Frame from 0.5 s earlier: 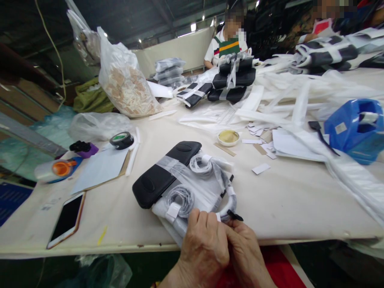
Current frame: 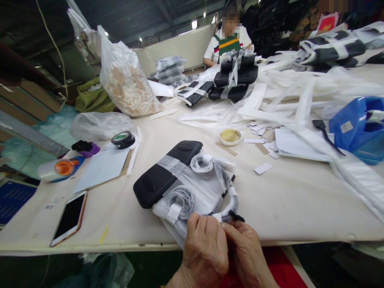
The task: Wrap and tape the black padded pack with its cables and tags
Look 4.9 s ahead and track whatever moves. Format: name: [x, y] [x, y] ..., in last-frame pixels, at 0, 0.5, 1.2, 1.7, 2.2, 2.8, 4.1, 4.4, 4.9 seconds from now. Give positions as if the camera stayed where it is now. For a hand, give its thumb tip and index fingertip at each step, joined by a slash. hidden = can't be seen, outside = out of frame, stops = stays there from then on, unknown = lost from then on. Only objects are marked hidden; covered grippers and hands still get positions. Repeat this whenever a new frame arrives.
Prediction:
left hand: [216, 229]/[222, 231] [217, 233]/[221, 228] [220, 247]/[225, 235] [221, 214]/[215, 217] [229, 223]/[219, 219] [227, 221]/[219, 219] [224, 215]/[221, 220] stops
right hand: [216, 223]/[218, 226] [216, 227]/[219, 227] [220, 220]/[218, 225] [227, 214]/[227, 230] [231, 221]/[229, 233] [228, 219]/[229, 233] [228, 218]/[233, 234] [227, 213]/[232, 232] [227, 218]/[234, 226]

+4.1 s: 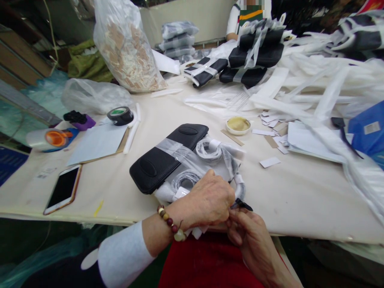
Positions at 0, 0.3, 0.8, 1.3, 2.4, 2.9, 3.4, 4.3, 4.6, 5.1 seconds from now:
right hand: [229, 207]/[231, 222] [228, 202]/[230, 221] [227, 207]/[233, 215] [233, 208]/[236, 220] outside outside [313, 198]/[310, 201] [229, 209]/[225, 223] [228, 205]/[226, 222] [224, 201]/[228, 218]

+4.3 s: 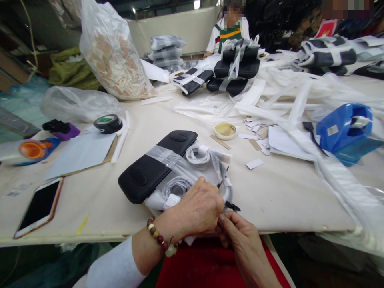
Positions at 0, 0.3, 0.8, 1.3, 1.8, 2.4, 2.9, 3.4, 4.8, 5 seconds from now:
left hand: [216, 210]/[213, 213] [214, 208]/[211, 212] [212, 206]/[212, 209] [215, 208]/[211, 209] [215, 210]/[212, 207] [212, 209]/[208, 207] [211, 211]/[206, 209] stops
right hand: [219, 212]/[217, 226] [218, 208]/[218, 225] [214, 204]/[219, 221] [216, 217]/[219, 225] [214, 215]/[214, 216] [216, 218]/[214, 218] [217, 219]/[213, 219] [220, 222]/[213, 212] [219, 221]/[216, 219] [221, 225]/[219, 222]

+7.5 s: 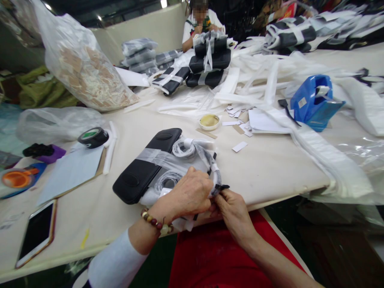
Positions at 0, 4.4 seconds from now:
black padded pack with wrapped cables and tags: [166, 173] [157, 180]
left hand: [205, 197]/[203, 197] [137, 231]/[130, 210]

